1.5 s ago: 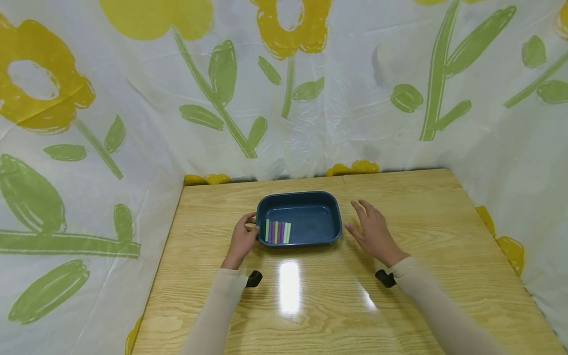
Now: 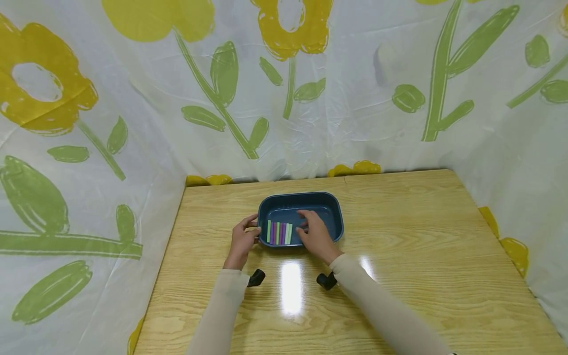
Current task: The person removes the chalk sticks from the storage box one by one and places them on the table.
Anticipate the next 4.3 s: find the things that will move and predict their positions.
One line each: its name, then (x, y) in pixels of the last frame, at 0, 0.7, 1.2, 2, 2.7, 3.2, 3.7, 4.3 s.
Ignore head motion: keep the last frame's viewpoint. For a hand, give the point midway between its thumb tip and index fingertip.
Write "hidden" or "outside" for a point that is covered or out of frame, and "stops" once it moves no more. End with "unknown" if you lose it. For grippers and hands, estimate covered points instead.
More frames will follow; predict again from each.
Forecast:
pale green chalk stick: (290, 234) (290, 234) (290, 234) (289, 233) (293, 229) (313, 221) (351, 214) (368, 228)
right hand: (295, 220) (290, 222) (290, 227) (288, 229) (291, 220) (312, 212) (352, 204) (368, 218)

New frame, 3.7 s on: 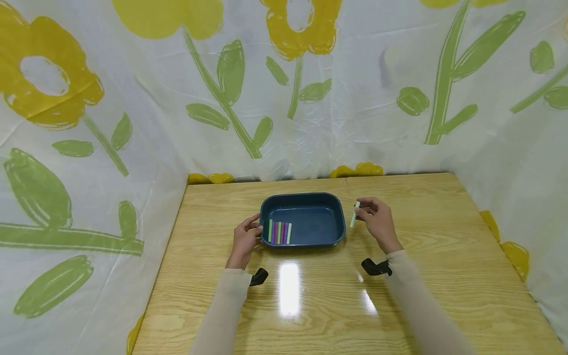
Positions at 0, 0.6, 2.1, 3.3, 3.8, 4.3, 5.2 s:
pale green chalk stick: (354, 215) (370, 229) hidden (373, 229) stops
right hand: (354, 205) (371, 219) (340, 206) (294, 217) (288, 218) (288, 223) (287, 231)

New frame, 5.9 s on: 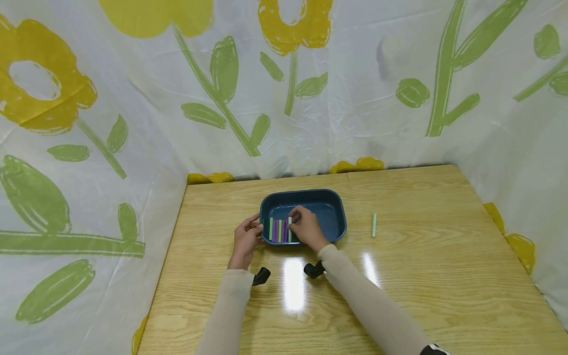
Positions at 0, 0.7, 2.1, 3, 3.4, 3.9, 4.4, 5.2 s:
pale green chalk stick: (290, 229) (302, 219) (385, 222) (377, 225) stops
right hand: (287, 222) (301, 212) (386, 214) (382, 213) (362, 208) (329, 211) (305, 217) (287, 217)

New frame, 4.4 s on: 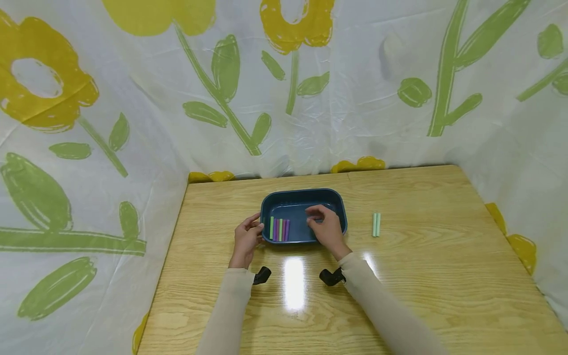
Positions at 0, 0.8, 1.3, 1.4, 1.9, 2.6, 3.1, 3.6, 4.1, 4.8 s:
purple chalk stick: (288, 230) (288, 230) (288, 230) (288, 230) (287, 230) (289, 223) (303, 216) (344, 209) (385, 219) (386, 226)
right hand: (306, 216) (288, 216) (282, 219) (283, 220) (286, 228) (286, 216) (301, 208) (345, 202) (386, 210) (387, 218)

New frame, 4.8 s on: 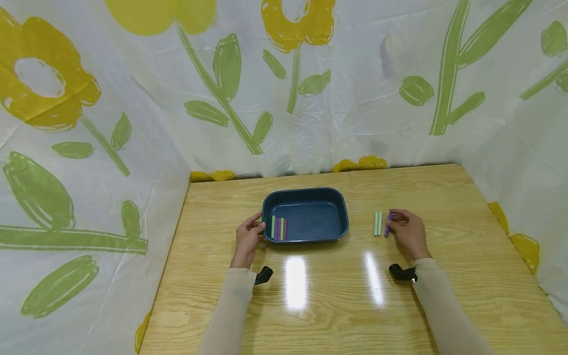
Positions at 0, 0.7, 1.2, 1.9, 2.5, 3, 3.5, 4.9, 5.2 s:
right hand: (388, 217) (385, 215) (359, 204) (317, 208) (294, 213) (286, 214) (281, 216) (285, 221) (285, 215)

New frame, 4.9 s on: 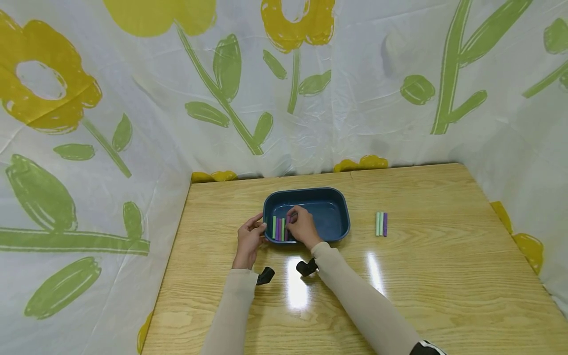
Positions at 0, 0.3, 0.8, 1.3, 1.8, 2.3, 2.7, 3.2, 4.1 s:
magenta chalk stick: (287, 228) (288, 221) (315, 211) (360, 207) (389, 215) (395, 223) (388, 223) stops
right hand: (286, 222) (286, 215) (314, 204) (361, 198) (389, 208) (394, 216) (392, 213) (370, 205) (317, 208)

